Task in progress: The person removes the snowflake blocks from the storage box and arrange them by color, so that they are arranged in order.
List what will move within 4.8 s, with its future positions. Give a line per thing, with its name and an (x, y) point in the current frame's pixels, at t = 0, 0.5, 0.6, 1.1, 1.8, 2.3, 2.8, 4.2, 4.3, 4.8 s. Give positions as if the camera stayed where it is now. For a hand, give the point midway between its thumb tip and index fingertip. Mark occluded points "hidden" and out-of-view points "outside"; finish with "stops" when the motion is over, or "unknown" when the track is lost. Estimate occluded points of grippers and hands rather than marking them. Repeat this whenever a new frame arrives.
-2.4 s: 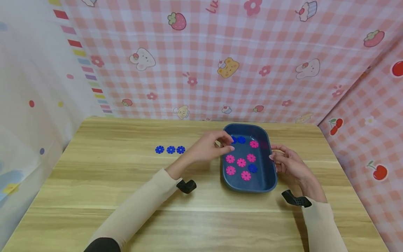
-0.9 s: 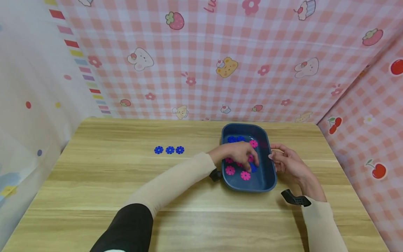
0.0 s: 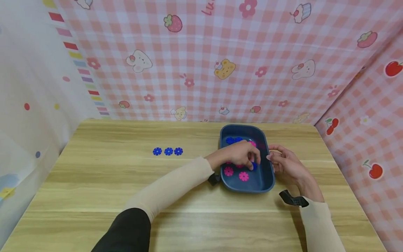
blue snowflake block: (254, 166) (254, 159) (253, 158) (242, 153) (215, 146) (189, 143) (172, 143) (149, 152) (149, 152) (145, 151)
left hand: (252, 165) (250, 157) (249, 156) (238, 151) (211, 144) (188, 141) (170, 142) (149, 148) (148, 148) (145, 148)

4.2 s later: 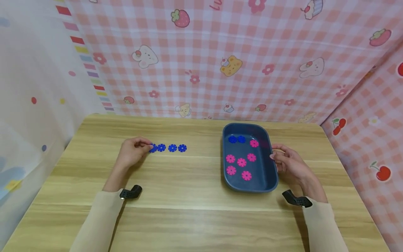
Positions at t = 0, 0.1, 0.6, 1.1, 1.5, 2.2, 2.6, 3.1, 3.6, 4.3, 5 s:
left hand: (153, 144) (152, 144) (149, 144) (150, 140) (163, 140) (186, 139) (195, 138) (209, 134) (223, 133) (232, 137) (232, 140)

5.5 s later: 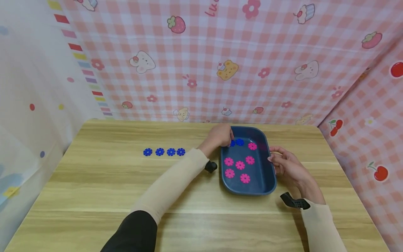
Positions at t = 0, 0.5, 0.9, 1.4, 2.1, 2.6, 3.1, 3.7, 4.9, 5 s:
blue snowflake block: (232, 143) (236, 144) (241, 140) (237, 135) (221, 133) (204, 139) (185, 140) (164, 141) (137, 152) (137, 152)
left hand: (229, 141) (232, 145) (237, 139) (233, 133) (217, 131) (201, 137) (183, 139) (163, 139) (137, 149) (137, 149)

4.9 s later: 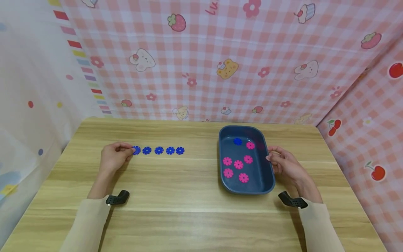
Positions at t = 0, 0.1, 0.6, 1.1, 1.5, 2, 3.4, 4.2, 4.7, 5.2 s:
left hand: (136, 148) (136, 148) (135, 147) (142, 143) (154, 142) (169, 141) (215, 134) (237, 137) (240, 140) (240, 144)

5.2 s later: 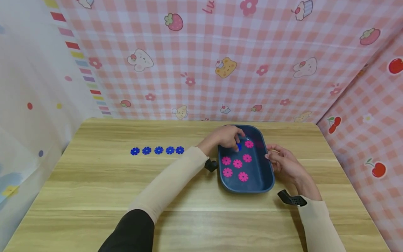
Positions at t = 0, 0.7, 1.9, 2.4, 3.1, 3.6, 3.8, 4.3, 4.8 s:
blue snowflake block: (239, 146) (240, 152) (247, 139) (238, 126) (214, 132) (194, 134) (182, 136) (145, 138) (124, 145)
left hand: (239, 142) (238, 150) (243, 137) (234, 125) (210, 131) (192, 133) (180, 134) (144, 137) (124, 143)

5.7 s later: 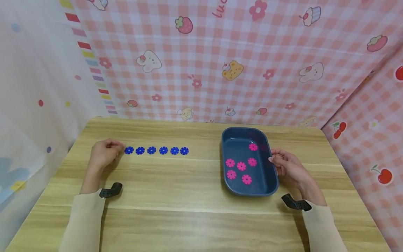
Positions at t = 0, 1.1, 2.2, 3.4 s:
left hand: (126, 145) (167, 138) (210, 140) (241, 137)

